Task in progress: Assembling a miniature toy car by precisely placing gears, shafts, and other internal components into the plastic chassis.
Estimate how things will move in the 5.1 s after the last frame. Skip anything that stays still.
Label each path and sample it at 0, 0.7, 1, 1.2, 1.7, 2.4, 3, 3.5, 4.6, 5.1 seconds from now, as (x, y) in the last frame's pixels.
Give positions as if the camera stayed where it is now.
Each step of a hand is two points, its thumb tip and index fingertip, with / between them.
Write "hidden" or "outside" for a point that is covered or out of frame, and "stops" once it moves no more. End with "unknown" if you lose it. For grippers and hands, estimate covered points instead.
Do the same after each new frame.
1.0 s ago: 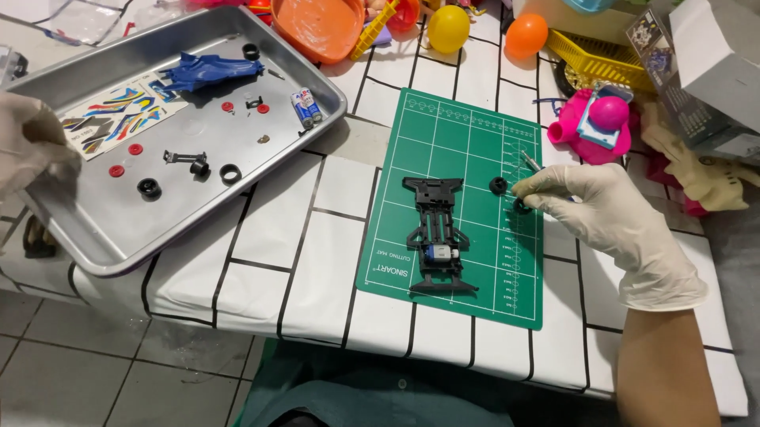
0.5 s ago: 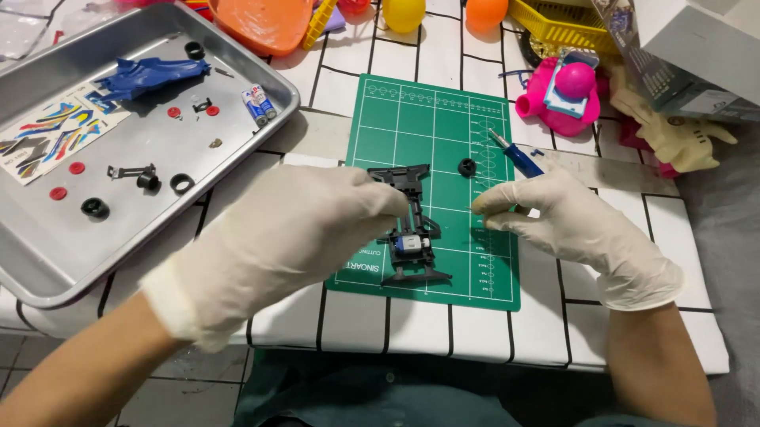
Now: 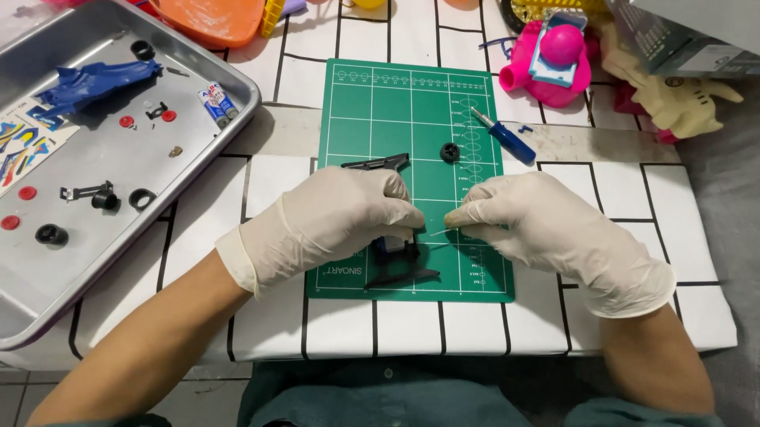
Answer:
black toy car chassis: (391, 225) (387, 220) (388, 221) (387, 220) (386, 221) (389, 220) (385, 220) (381, 218) (382, 213) (383, 208)
thin metal axle with black wheel: (445, 230) (438, 243) (435, 245) (434, 245) (428, 247) (424, 251) (421, 250) (410, 251) (405, 247) (404, 243)
left hand: (408, 232)/(413, 226) (399, 241)/(410, 243) (410, 246)/(414, 246) (409, 242)/(410, 247) (398, 243)/(416, 248) (401, 276)/(410, 255) (394, 265)/(408, 252) (381, 257)/(403, 241) (389, 255)/(393, 241) (389, 252)/(395, 238)
right hand: (463, 235)/(445, 224) (448, 233)/(463, 245) (446, 240)/(448, 245) (447, 241)/(432, 241) (443, 241)/(436, 243) (443, 245)/(429, 244) (434, 244)/(422, 243) (419, 254)/(412, 247) (416, 247)/(408, 244) (415, 244)/(407, 239)

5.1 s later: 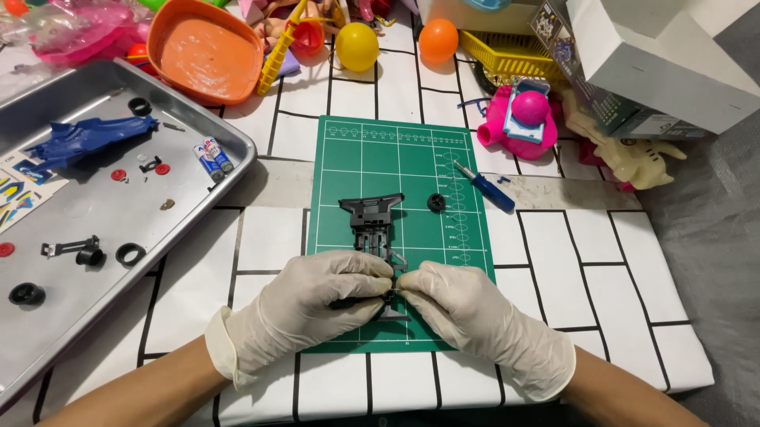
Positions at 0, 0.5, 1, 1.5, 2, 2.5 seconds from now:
left hand: (383, 301)/(389, 287) (381, 298)/(390, 288) (381, 302)/(382, 289) (377, 303)/(378, 296) (379, 297)/(384, 286) (352, 249)/(340, 201)
right hand: (407, 292)/(399, 287) (400, 291)/(394, 288) (398, 289)/(394, 286) (396, 291)/(392, 288) (399, 278)/(392, 276) (403, 271)/(396, 268)

